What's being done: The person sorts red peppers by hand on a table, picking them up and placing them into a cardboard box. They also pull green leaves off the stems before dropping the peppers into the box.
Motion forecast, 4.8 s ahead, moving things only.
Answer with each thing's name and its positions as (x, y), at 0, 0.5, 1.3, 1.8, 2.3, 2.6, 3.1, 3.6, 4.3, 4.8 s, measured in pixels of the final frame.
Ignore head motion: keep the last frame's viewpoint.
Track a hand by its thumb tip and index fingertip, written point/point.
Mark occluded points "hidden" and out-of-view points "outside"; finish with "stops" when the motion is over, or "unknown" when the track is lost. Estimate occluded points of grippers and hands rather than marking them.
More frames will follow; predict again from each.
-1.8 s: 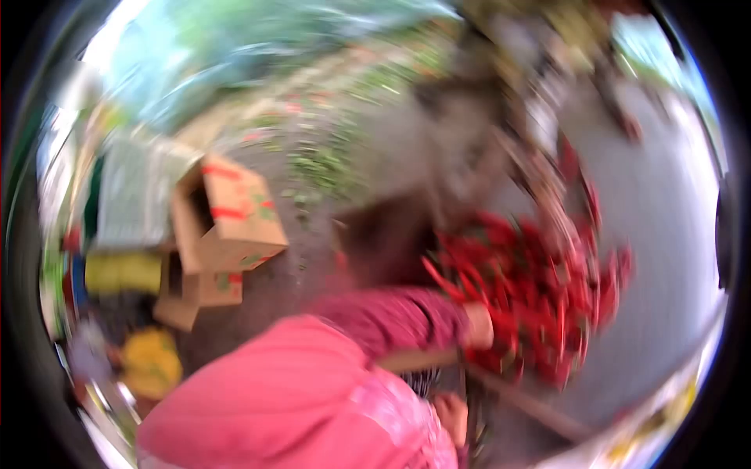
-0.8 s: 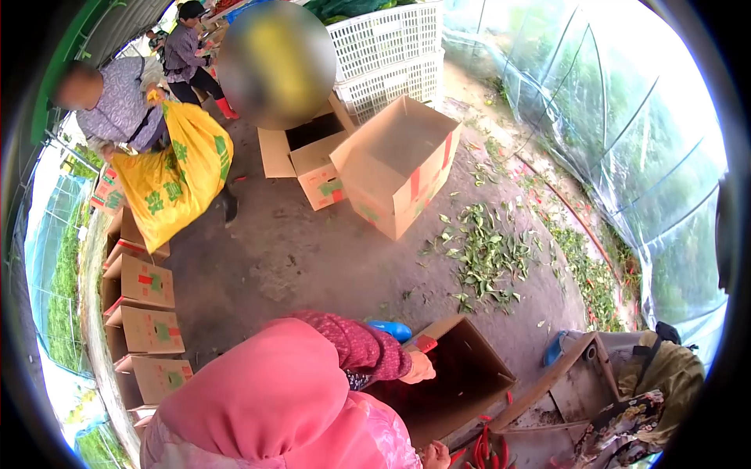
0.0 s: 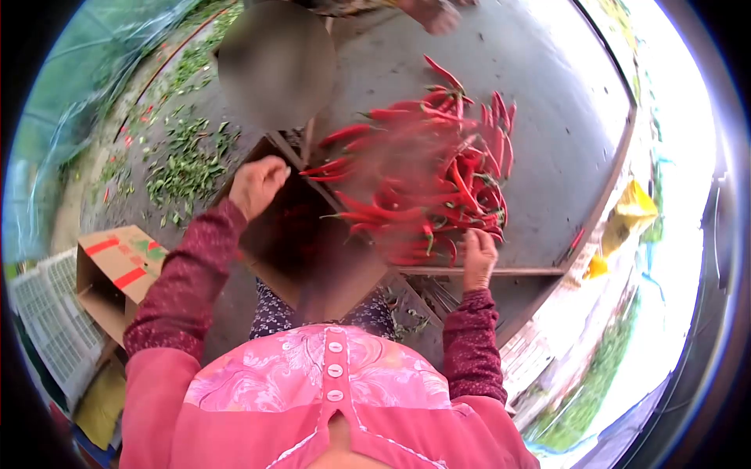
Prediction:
pile of red peppers: (405, 182) (427, 182) (431, 189) (391, 195) (318, 228) hidden hidden hidden hidden hidden
small bunch of red peppers: hidden hidden hidden hidden (367, 172) (372, 169) (340, 232) hidden hidden hidden
pair of red peppers: hidden hidden hidden (446, 243) (446, 243) (423, 251) (366, 235) hidden hidden hidden
bunch of red peppers: (490, 129) (490, 129) (490, 129) (490, 129) (490, 129) (490, 129) (490, 129) (489, 136) (499, 133) (496, 162)
left hand: (288, 175)/(283, 176) (419, 110)/(393, 87) (451, 131)/(441, 130) (389, 168)/(391, 167) (320, 207)/(320, 203) (376, 170)/(380, 142) (333, 239)/(347, 224) (448, 114)/(453, 94) (488, 118)/(483, 108) (515, 131)/(508, 104)
right hand: (468, 234)/(465, 234) (494, 230)/(489, 231) (487, 198)/(485, 193) (408, 228)/(422, 206) (391, 271)/(392, 262) (439, 252)/(457, 241) (366, 255)/(370, 236) (491, 155)/(519, 151) (489, 168)/(510, 153) (496, 183)/(513, 169)

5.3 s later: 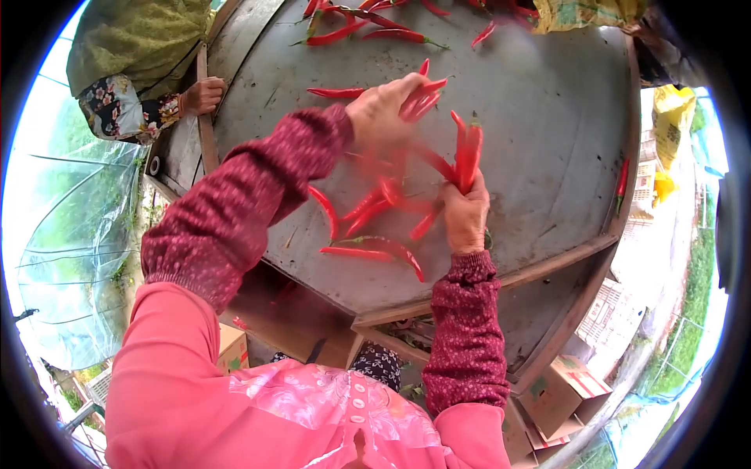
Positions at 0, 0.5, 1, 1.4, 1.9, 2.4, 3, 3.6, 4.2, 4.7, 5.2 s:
bunch of red peppers: (422, 135) (373, 117) (361, 123) (308, 167) (244, 324) hidden hidden hidden hidden hidden hidden
red pepper: hidden hidden (461, 219) (461, 219) (461, 219) (449, 216) (322, 272) (258, 329) hidden hidden hidden
few red peppers: hidden hidden hidden hidden (321, 200) (335, 200) (357, 185) (251, 313) hidden hidden hidden
handful of red peppers: hidden hidden hidden hidden hidden hidden hidden hidden (537, 25) (565, 24) (452, 86)
left hand: (406, 127)/(423, 87) (339, 113)/(337, 67) (358, 127)/(348, 97) (313, 167)/(323, 138) (248, 309)/(254, 287) (305, 218)/(314, 208) (348, 200)/(347, 183) (247, 310)/(248, 289) (437, 72)/(436, 59) (563, 54)/(567, 35) (489, 76)/(491, 51)
right hand: (447, 183)/(454, 162) (433, 150)/(436, 142) (392, 139)/(390, 126) (344, 179)/(341, 155) (287, 316)/(286, 296) (455, 231)/(461, 217) (342, 272)/(335, 251) (282, 334)/(272, 311) (541, 145)/(545, 138) stops

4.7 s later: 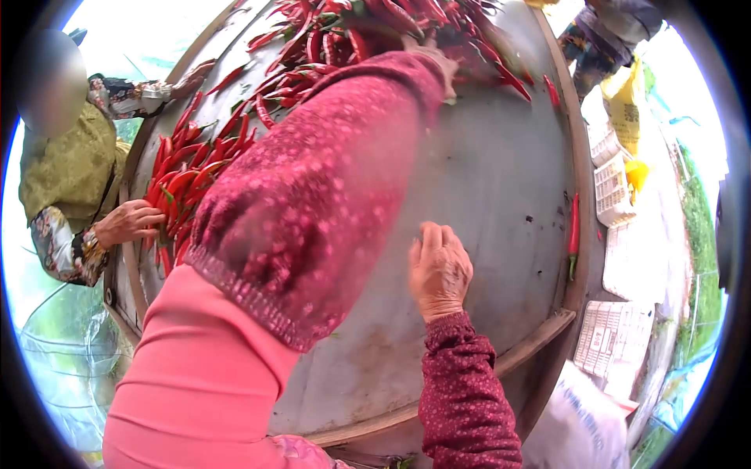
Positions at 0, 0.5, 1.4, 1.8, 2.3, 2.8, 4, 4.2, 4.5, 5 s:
handful of red peppers: (434, 53) (297, 209) (272, 242) (272, 242) hidden hidden hidden hidden hidden hidden
handful of red peppers: hidden (323, 57) (343, 80) (354, 257) (299, 282) (299, 282) hidden hidden hidden hidden
green leaves: hidden hidden hidden hidden hidden hidden hidden (321, 352) (338, 341) outside
left hand: (448, 95)/(450, 66) (337, 180)/(340, 142) (341, 102)/(331, 65) (302, 279)/(352, 234) (236, 305)/(253, 300) (242, 353)/(263, 342) (313, 361)/(299, 349) (316, 358)/(308, 351) (255, 387)/(259, 379) outside/(365, 465)
right hand: (420, 244)/(427, 232) (423, 241)/(427, 231) (423, 241)/(427, 230) (421, 257)/(425, 247) (385, 337)/(380, 328) (339, 328)/(351, 306) (362, 403)/(362, 379) (342, 368)/(347, 352) (336, 345)/(344, 335) outside

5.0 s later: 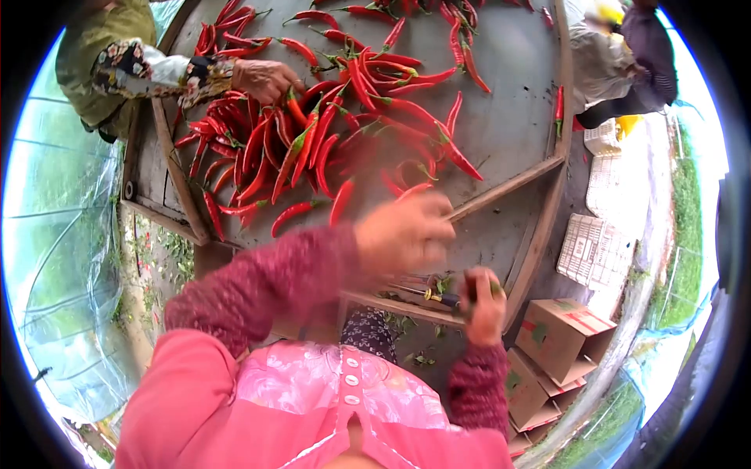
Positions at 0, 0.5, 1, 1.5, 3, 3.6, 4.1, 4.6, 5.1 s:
bundle of red peppers: hidden hidden (362, 218) (362, 218) (348, 211) (323, 209) (236, 281) hidden hidden
orange-red pepper: hidden hidden hidden hidden hidden hidden (342, 205) (342, 205) (354, 190)
left hand: (431, 237)/(440, 227) (396, 185)/(407, 170) (317, 180)/(317, 156) (309, 215)/(323, 194) (299, 199)/(287, 183) (293, 214)/(292, 187) (224, 259)/(225, 253) (244, 151)/(236, 140) (250, 161)/(247, 146)
right hand: (477, 277)/(464, 277) (444, 267)/(437, 257) (398, 156)/(395, 143) (333, 112)/(320, 97) (387, 223)/(399, 186) (315, 223)/(322, 196) (267, 272)/(262, 261) (283, 205)/(280, 189) (320, 192)/(322, 174)

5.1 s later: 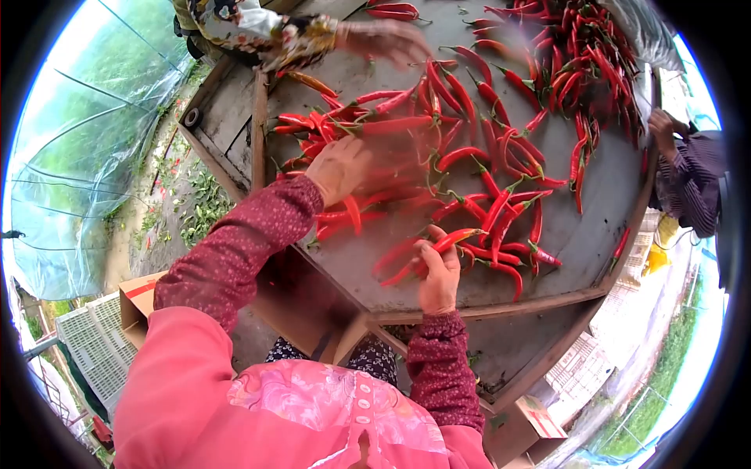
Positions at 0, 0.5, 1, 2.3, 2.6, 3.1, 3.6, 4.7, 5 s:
orange-red pepper: (440, 249) (437, 256) (442, 258) (441, 258) (532, 280) (532, 257) (537, 265) (554, 252) (591, 187)
left hand: (360, 172)/(366, 156) (359, 171)/(367, 149) (389, 219)/(402, 202) (309, 128)/(310, 133) (184, 161)/(187, 147) (520, 157)/(522, 149) (527, 192)/(535, 188) (490, 203)/(495, 202) (467, 196)/(469, 191)
right hand: (425, 246)/(431, 227) (424, 260)/(429, 244) (423, 261)/(429, 246) (431, 266)/(435, 250) (518, 282)/(525, 272) (535, 265)/(543, 252) (538, 266)/(539, 256) (548, 254)/(553, 244) (584, 192)/(592, 192)

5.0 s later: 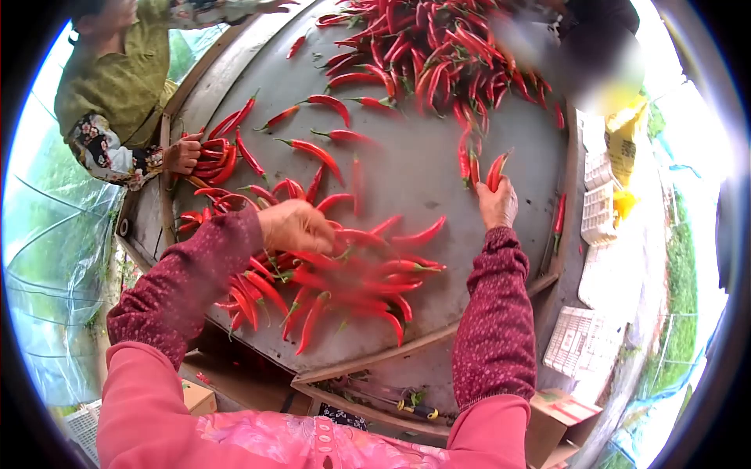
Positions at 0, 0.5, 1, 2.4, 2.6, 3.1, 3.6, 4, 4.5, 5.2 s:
orange-red pepper: (495, 174) (439, 213) (438, 209) (417, 295) (462, 361) (548, 409) hidden hidden hidden hidden
green leaves: hidden hidden hidden (291, 272) (346, 396) hidden hidden hidden hidden hidden
left hand: (322, 246)/(327, 239) (400, 107)/(413, 89) (352, 152)/(357, 146) (279, 238)/(287, 231) (347, 379)/(352, 376) (382, 444)/(395, 446) (346, 388)/(359, 384) (275, 215)/(269, 192) (270, 311)/(268, 264) (223, 321)/(219, 305)
right hand: (480, 184)/(491, 180) (425, 226)/(429, 216) (426, 221)/(431, 214) (385, 309)/(379, 291) (438, 368)/(432, 349) (542, 401)/(542, 392) (544, 354)/(546, 345) (399, 276)/(414, 245) (354, 313)/(369, 278) (322, 325)/(323, 317)

